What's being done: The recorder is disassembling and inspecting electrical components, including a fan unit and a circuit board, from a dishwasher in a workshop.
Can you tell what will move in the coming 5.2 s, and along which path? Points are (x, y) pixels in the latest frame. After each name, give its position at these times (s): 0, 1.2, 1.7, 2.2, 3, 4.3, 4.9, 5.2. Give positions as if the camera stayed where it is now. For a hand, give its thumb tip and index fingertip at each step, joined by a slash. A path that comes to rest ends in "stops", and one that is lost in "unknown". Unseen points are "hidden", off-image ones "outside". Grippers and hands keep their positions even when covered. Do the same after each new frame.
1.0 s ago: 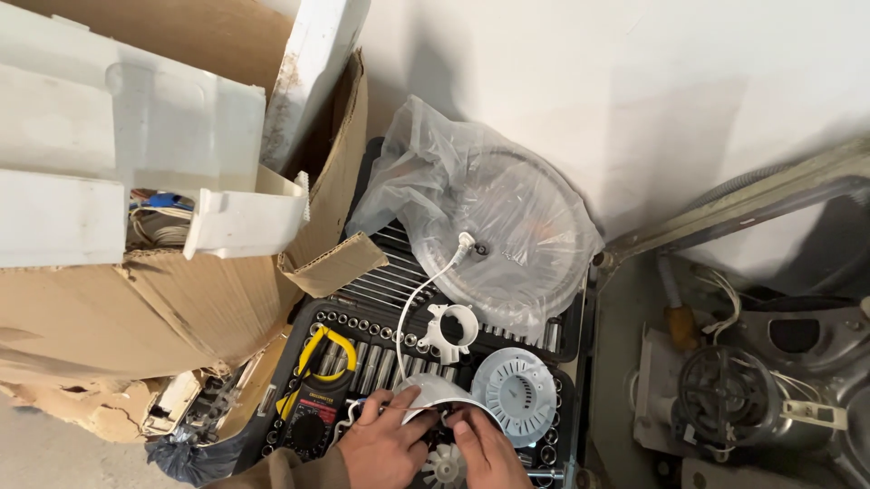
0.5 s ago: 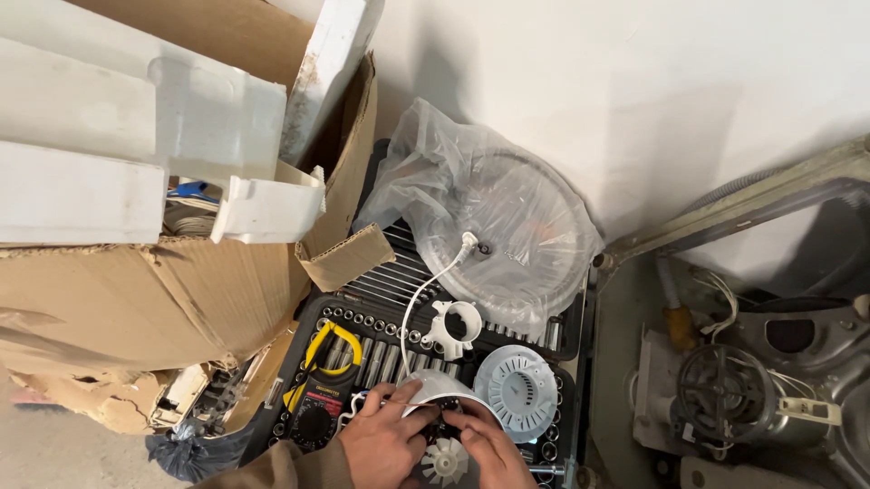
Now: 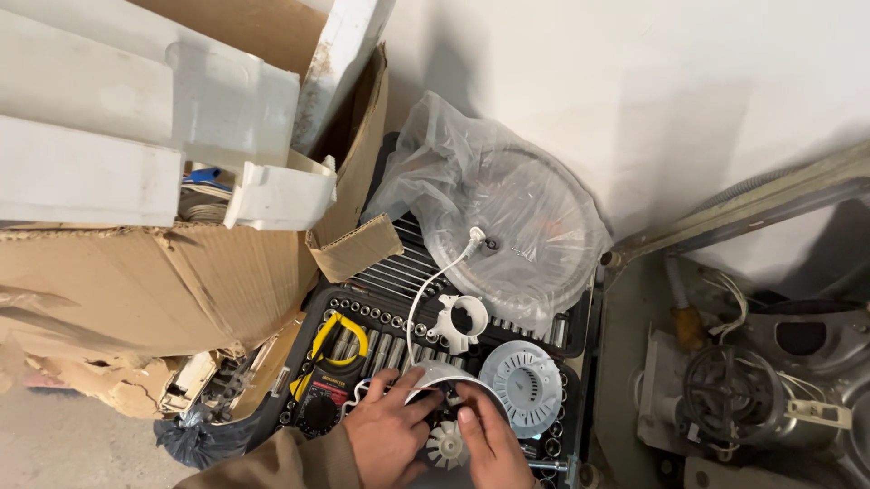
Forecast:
white fan motor housing with power cord: (446, 414) (457, 417) (459, 415) (459, 412) (434, 419) (426, 440) (427, 434) (426, 430)
left hand: (417, 472)/(418, 430) (425, 465)/(440, 398) (432, 461)/(452, 379) (432, 458)/(443, 398) (407, 447)/(408, 431) (408, 467)/(409, 434) (396, 481)/(408, 419) (399, 469)/(406, 422)
right hand: (465, 409)/(458, 389) (456, 412)/(465, 378) (474, 412)/(454, 399) (481, 403)/(473, 392) (453, 431)/(452, 412) (423, 446)/(442, 409) (422, 452)/(443, 411) (416, 451)/(440, 410)

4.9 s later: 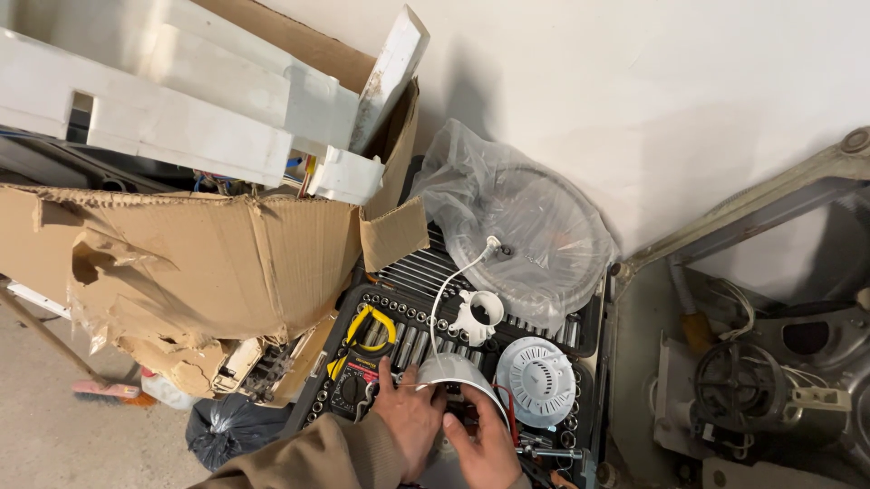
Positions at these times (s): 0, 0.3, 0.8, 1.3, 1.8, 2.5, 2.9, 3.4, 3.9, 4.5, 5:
left hand: (428, 436)/(437, 385) (430, 429)/(435, 390) (413, 450)/(442, 395) (413, 463)/(445, 394) (421, 454)/(447, 392) (420, 458)/(445, 392) (423, 456)/(446, 384) (427, 452)/(452, 383) (420, 460)/(443, 387) (420, 461)/(447, 388) (429, 444)/(442, 396)
right hand: (449, 420)/(467, 388) (444, 419)/(464, 387) (447, 419)/(456, 390) (446, 421)/(458, 387) (448, 418)/(468, 374) (443, 419)/(459, 371) stops

